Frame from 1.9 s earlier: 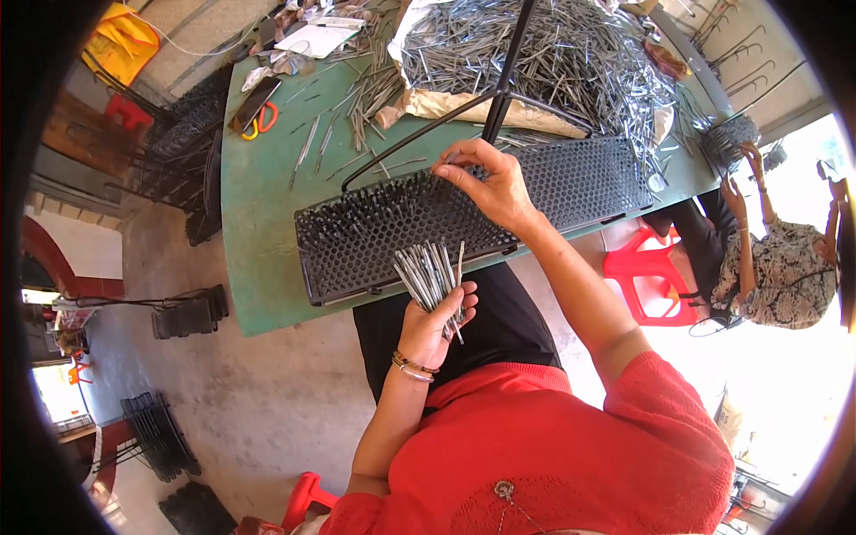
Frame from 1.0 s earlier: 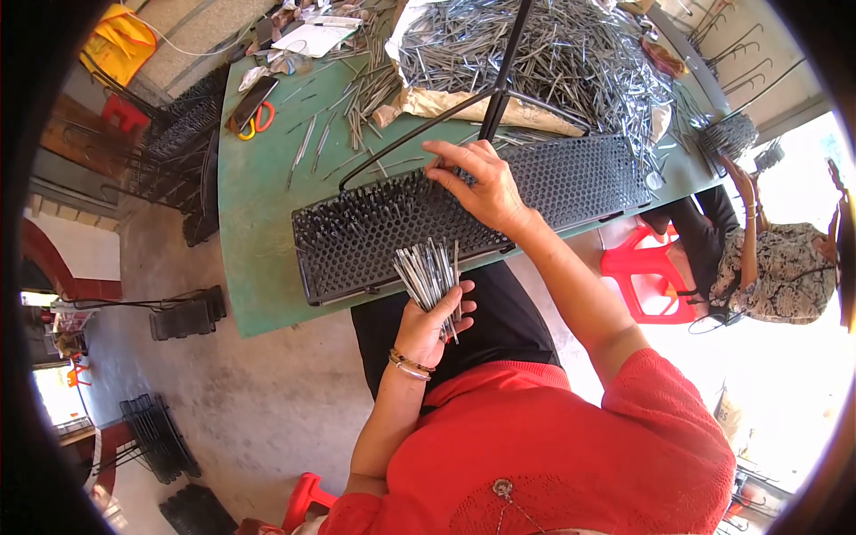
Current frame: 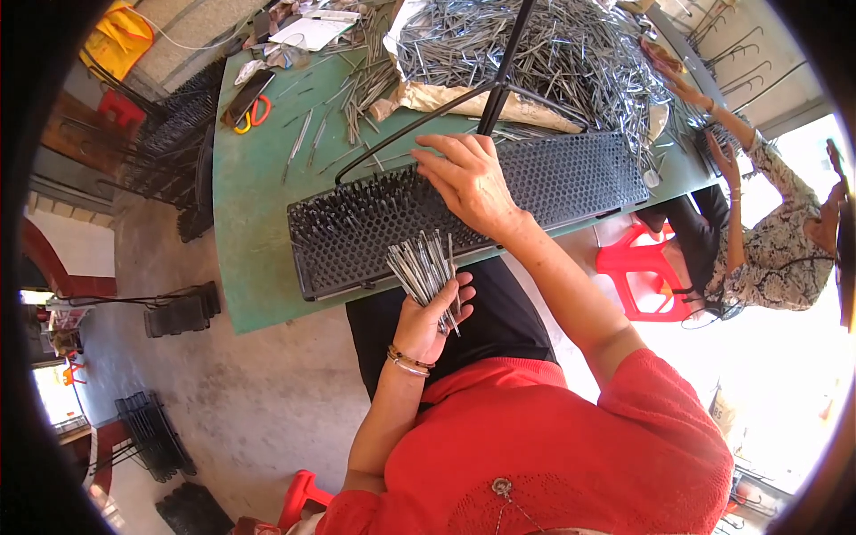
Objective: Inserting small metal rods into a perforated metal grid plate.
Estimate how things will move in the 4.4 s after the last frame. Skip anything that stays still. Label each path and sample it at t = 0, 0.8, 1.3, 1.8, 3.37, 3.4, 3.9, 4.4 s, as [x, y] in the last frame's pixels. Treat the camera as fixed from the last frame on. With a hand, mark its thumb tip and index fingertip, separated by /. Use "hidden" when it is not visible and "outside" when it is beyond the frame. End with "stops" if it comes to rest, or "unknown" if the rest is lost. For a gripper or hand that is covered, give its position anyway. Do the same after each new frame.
bundle of thin metal rods: [425, 272] [422, 269] [426, 272] [426, 274] [369, 287] [367, 287] [374, 291] [377, 290]
few thin metal rods: hidden [455, 232] [434, 175] [436, 178] hidden hidden hidden hidden
few thin metal rods: hidden hidden hidden hidden [404, 264] [401, 261] [373, 207] hidden
left hand: [451, 283]/[456, 273] [449, 277]/[455, 265] [452, 282]/[457, 269] [451, 283]/[456, 273] [399, 291]/[405, 279] [396, 291]/[402, 280] [403, 298]/[406, 285] [406, 298]/[409, 283]
right hand: [428, 172]/[421, 151] [453, 202]/[451, 197] [436, 166]/[435, 154] [443, 170]/[440, 159] [398, 240]/[395, 238] [396, 234]/[392, 231] [380, 190]/[375, 176] [374, 214]/[360, 196]

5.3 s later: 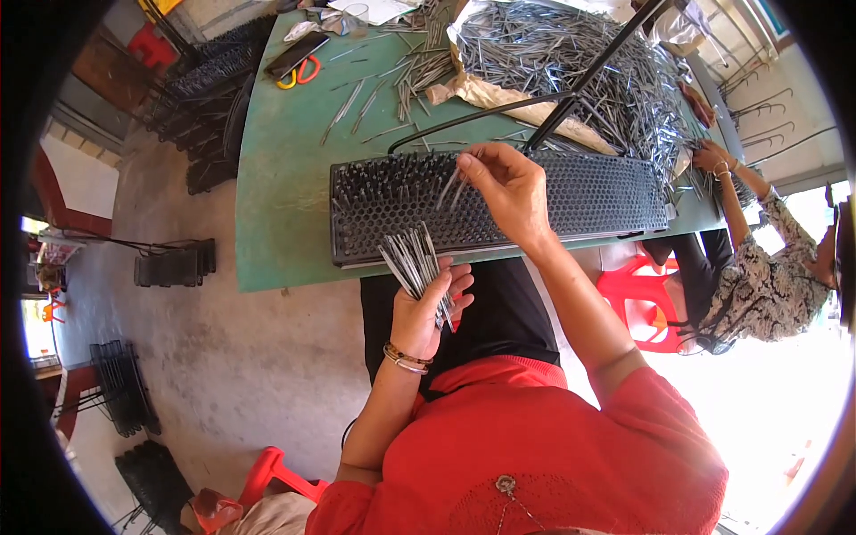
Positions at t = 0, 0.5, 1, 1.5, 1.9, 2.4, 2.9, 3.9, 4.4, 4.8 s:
few thin metal rods: hidden hidden hidden [435, 249] [472, 211] [468, 168] [462, 172] [457, 176] hidden hidden
right hand: [462, 166]/[463, 161] [449, 181]/[452, 165] [446, 194]/[447, 172] [438, 235]/[441, 226] [481, 183]/[477, 175] [474, 158]/[479, 148] [469, 164]/[470, 154] [466, 173]/[470, 157] [456, 185]/[454, 170] [461, 184]/[461, 166]

